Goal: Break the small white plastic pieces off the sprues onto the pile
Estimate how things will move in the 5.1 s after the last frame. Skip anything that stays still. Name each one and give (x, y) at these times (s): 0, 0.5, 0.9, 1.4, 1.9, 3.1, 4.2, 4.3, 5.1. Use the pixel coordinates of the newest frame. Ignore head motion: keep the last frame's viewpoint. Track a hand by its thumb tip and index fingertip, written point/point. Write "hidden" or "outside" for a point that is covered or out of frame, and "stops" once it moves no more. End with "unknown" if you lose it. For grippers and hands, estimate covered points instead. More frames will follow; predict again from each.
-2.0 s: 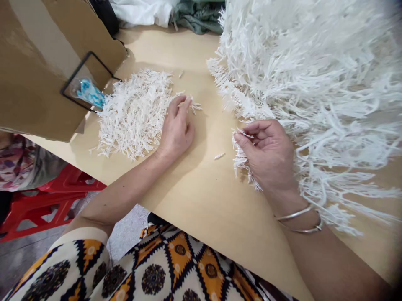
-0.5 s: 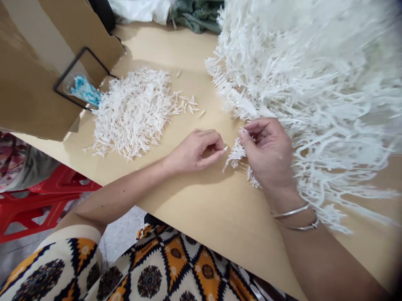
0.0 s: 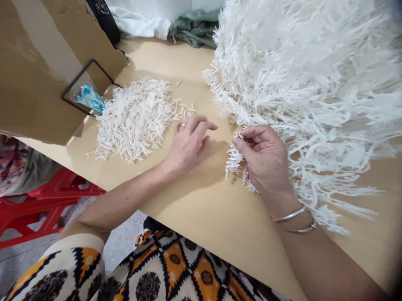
white branched plastic sprue: (235, 158) (231, 157) (227, 156) (233, 147) (227, 157) (230, 157) (219, 149) (219, 149) (230, 149)
left hand: (204, 135)/(212, 127) (231, 153)/(223, 153) (228, 150)/(218, 151) (226, 148)/(214, 151) (225, 150)/(227, 144) (231, 155)/(228, 151) (215, 139)/(207, 140) (216, 141)/(208, 142) (218, 143)/(218, 140)
right hand: (232, 141)/(241, 134) (232, 140)/(236, 134) (226, 144)/(232, 137) (238, 137)/(245, 130) (228, 145)/(237, 138) (229, 143)/(238, 137) (216, 150)/(218, 148) (213, 150)/(216, 151) (228, 151)/(224, 148)

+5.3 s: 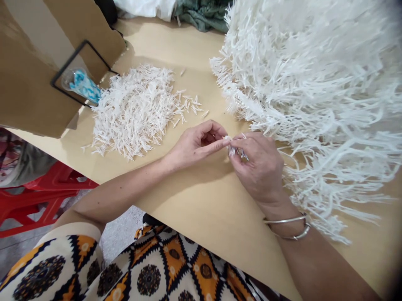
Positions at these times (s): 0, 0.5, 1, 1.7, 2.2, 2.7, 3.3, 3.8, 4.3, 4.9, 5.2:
white branched plastic sprue: (237, 149) (257, 139) (241, 144) (232, 145) (232, 145) (231, 148) (228, 150) (229, 148) (231, 145) (239, 151) (239, 142)
left hand: (233, 143)/(223, 139) (230, 159)/(228, 159) (197, 119)/(201, 113) (229, 140)/(219, 142) (196, 113)/(194, 112) (225, 145)/(221, 141) (190, 116)/(192, 113) (226, 143)/(220, 141) (184, 116)/(185, 105) (233, 155)/(236, 146) (232, 146)/(224, 145)
right hand: (235, 148)/(227, 148) (246, 139)/(248, 139) (236, 142)/(234, 141) (216, 154)/(235, 126) (221, 149)/(235, 135) (218, 153)/(233, 135) (221, 150)/(232, 138) (219, 151)/(232, 137) (221, 148)/(234, 136) (243, 147)/(247, 131) (248, 141)/(247, 128)

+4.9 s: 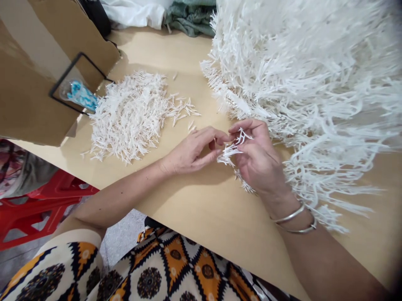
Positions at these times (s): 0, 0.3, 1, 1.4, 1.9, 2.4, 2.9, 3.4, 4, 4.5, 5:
white branched plastic sprue: (232, 149) (231, 140) (232, 132) (225, 138) (227, 140) (228, 141) (224, 143) (220, 146) (217, 149) (219, 144) (214, 153)
left hand: (226, 154)/(229, 145) (225, 145)/(218, 144) (220, 138)/(217, 131) (211, 135)/(207, 139) (198, 130)/(203, 116) (203, 126)/(200, 130) (202, 123)/(204, 112) (218, 136)/(212, 138) (191, 123)/(195, 113) (216, 137)/(214, 137) (184, 117)/(186, 118)
right hand: (236, 145)/(238, 129) (239, 140)/(238, 126) (229, 140)/(227, 137) (223, 141)/(226, 147) (230, 140)/(226, 143) (225, 140)/(226, 149) (222, 141)/(220, 141) (215, 144)/(225, 137) (218, 145)/(221, 142) (215, 145)/(225, 136) (213, 151)/(217, 145)

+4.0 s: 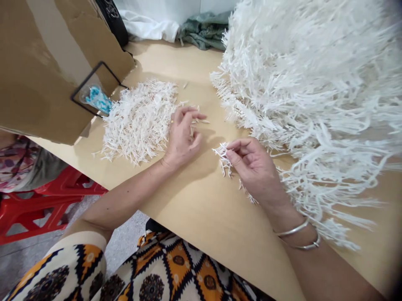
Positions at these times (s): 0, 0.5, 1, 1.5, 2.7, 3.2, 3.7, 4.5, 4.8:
left hand: (200, 130)/(205, 120) (225, 145)/(222, 144) (193, 123)/(195, 124) (224, 148)/(228, 147) (192, 125)/(193, 125) (213, 139)/(224, 130) (219, 140)/(227, 131) (229, 154)/(224, 147) (230, 153)/(222, 148)
right hand: (226, 152)/(229, 149) (223, 152)/(233, 144) (220, 158)/(224, 152) (227, 151)/(237, 142) (221, 158)/(225, 152) (228, 153)/(232, 144) (228, 150)/(234, 145) (226, 152)/(233, 147) (230, 148)/(235, 147)

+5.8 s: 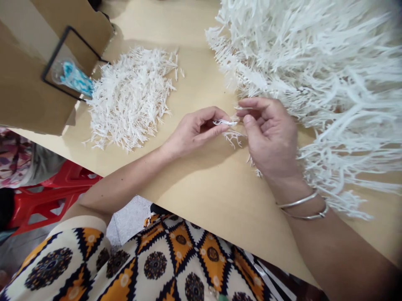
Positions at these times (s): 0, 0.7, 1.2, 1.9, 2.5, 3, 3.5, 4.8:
white branched plastic sprue: (229, 130) (230, 125) (228, 128) (232, 133) (224, 129) (232, 144) (250, 145) (309, 178)
white bushy plastic sprue: hidden hidden hidden hidden hidden hidden (315, 179) outside
left hand: (237, 129)/(230, 127) (234, 123)/(224, 112) (235, 126)/(221, 120) (233, 130)/(226, 127) (236, 129)/(224, 127) (233, 151)/(226, 150) (230, 167)/(227, 163) (263, 221)/(300, 190)
right hand: (243, 117)/(245, 108) (229, 125)/(233, 120) (230, 128)/(242, 121) (245, 117)/(247, 109) (228, 127)/(226, 126) (249, 114)/(243, 95) (331, 132)/(310, 113) outside

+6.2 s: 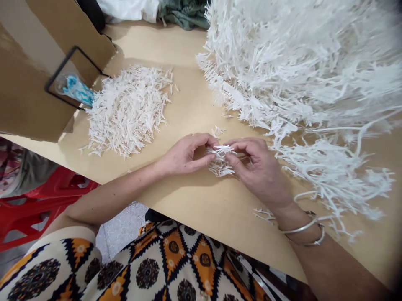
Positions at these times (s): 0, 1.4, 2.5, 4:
white bushy plastic sprue: (222, 161) (224, 170) (225, 167) (230, 164)
left hand: (219, 159)/(218, 151) (218, 154)/(215, 150) (217, 154)/(211, 150) (224, 159)/(224, 143)
right hand: (226, 155)/(227, 150) (226, 158)/(226, 159) (231, 155)/(232, 156) (235, 154)/(236, 154)

